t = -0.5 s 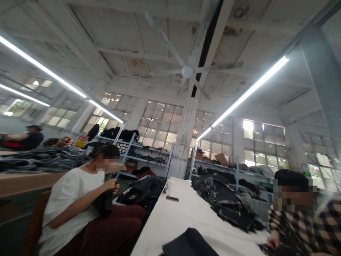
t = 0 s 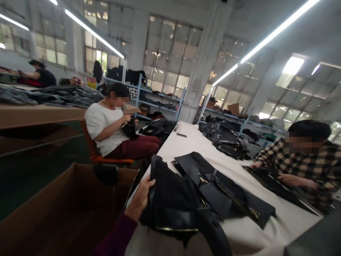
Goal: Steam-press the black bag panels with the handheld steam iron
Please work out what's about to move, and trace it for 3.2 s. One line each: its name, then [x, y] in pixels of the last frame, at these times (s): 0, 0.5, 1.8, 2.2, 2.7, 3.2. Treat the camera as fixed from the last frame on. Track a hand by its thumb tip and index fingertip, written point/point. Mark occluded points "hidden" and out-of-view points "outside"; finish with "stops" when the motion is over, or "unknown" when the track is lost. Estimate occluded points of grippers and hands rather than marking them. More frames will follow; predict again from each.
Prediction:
dark gray handheld steam iron: hidden hidden [207, 215] [198, 199] [206, 233] [190, 247]
black bag panel with gold zipper: [173, 197] [163, 206] [165, 197] [164, 197] stops
left hand: [159, 181]/[160, 173] [148, 195]/[150, 184] [169, 189]/[174, 182] stops

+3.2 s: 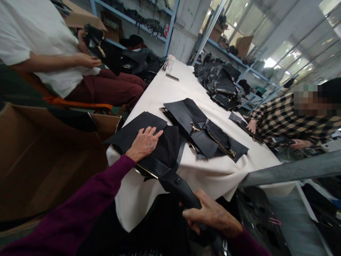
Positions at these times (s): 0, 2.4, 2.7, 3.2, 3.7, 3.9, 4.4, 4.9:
dark gray handheld steam iron: [183, 191] hidden [209, 203] [190, 178] [187, 174] [194, 162] [174, 169] [143, 154]
black bag panel with gold zipper: [150, 146] [158, 141] [159, 141] [158, 139] [157, 138] [157, 140] [161, 136] [157, 133]
left hand: [157, 139]/[163, 131] [151, 165]/[161, 157] [150, 163]/[161, 155] [149, 162]/[160, 155] [148, 161]/[158, 154] [146, 163]/[155, 155] [136, 138]/[128, 143] [130, 137]/[124, 143]

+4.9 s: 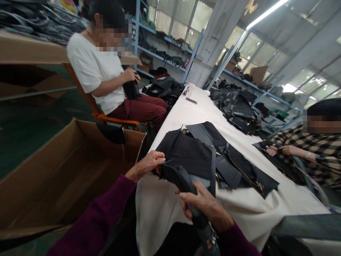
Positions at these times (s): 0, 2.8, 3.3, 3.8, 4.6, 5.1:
dark gray handheld steam iron: [181, 179] hidden hidden [253, 182] [219, 198] [217, 177]
black bag panel with gold zipper: [186, 156] [194, 94] [189, 108] stops
black bag panel with gold zipper and clasp: [208, 135] [208, 135] [208, 137] [208, 136] [179, 159] [178, 161]
left hand: [168, 160]/[161, 164] [218, 116]/[213, 114] [211, 142]/[207, 144] [215, 142]/[209, 145] [193, 181]/[191, 182] [193, 185]/[192, 190]

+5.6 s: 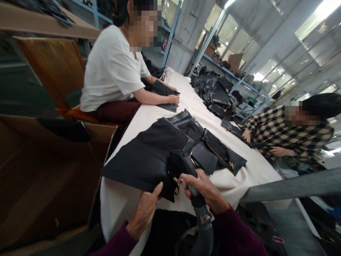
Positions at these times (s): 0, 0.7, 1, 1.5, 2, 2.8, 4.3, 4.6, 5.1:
dark gray handheld steam iron: [185, 169] [182, 217] [206, 210] [222, 204] [223, 206] [187, 183] [205, 189] [208, 193] [212, 188]
black bag panel with gold zipper and clasp: [148, 156] [151, 163] [153, 165] [154, 160] [134, 132] [140, 143] [139, 141] [142, 139] [145, 150]
left hand: [165, 183]/[165, 184] [160, 200]/[161, 206] [166, 218]/[160, 234] [169, 175]/[175, 165] [173, 140]/[171, 143] [156, 174]/[163, 167] [158, 165]/[160, 156] [150, 155]/[154, 155] [174, 166]/[171, 164]
right hand: [182, 174]/[186, 187] [182, 249]/[181, 236] [208, 237]/[202, 222] [223, 222]/[213, 219] [226, 226]/[216, 220] [185, 200]/[186, 197] [201, 204]/[200, 210] [207, 213]/[203, 207] [214, 208]/[208, 201]

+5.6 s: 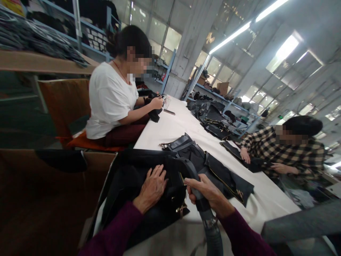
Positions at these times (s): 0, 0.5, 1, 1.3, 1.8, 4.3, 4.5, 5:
dark gray handheld steam iron: [191, 175] [176, 153] [176, 155] [194, 171] outside [240, 252] [224, 248] [205, 228]
black bag panel with gold zipper and clasp: [143, 188] [140, 183] [140, 182] [142, 186] [146, 193] [168, 231] [167, 236] [162, 221]
left hand: [165, 178]/[166, 172] [163, 180]/[164, 170] [164, 181]/[165, 171] [163, 174]/[164, 174] [153, 229]/[168, 214] outside outside [167, 168]/[167, 162]
right hand: [185, 178]/[191, 182] [171, 154]/[175, 162] [170, 153]/[172, 160] [192, 175]/[195, 182] outside outside outside outside/[204, 246]

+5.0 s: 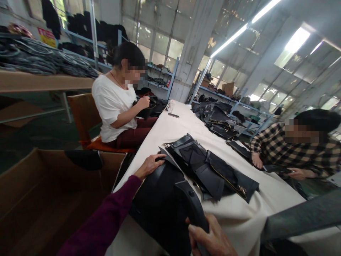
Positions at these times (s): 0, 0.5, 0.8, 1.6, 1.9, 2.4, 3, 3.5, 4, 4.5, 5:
dark gray handheld steam iron: [192, 204] [190, 213] [186, 213] [189, 219] [208, 200] [200, 238] outside outside outside [235, 237] [194, 184]
black bag panel with gold zipper and clasp: [160, 203] [166, 222] [170, 236] [172, 236] [172, 240] [172, 249] outside outside [179, 193] [169, 199] [167, 191]
left hand: [164, 159]/[166, 156] [163, 173]/[155, 187] [161, 185]/[154, 201] [161, 194]/[156, 210] [161, 198]/[165, 207] [162, 225]/[162, 228] outside [141, 228]/[132, 208] [158, 165]/[158, 164] [178, 192]/[185, 193] [173, 186]/[181, 184]
right hand: [190, 224]/[192, 220] [185, 241]/[186, 232] [182, 231]/[185, 227] [182, 249]/[183, 241] [201, 221]/[199, 226] outside outside outside outside outside [191, 185]/[194, 190]

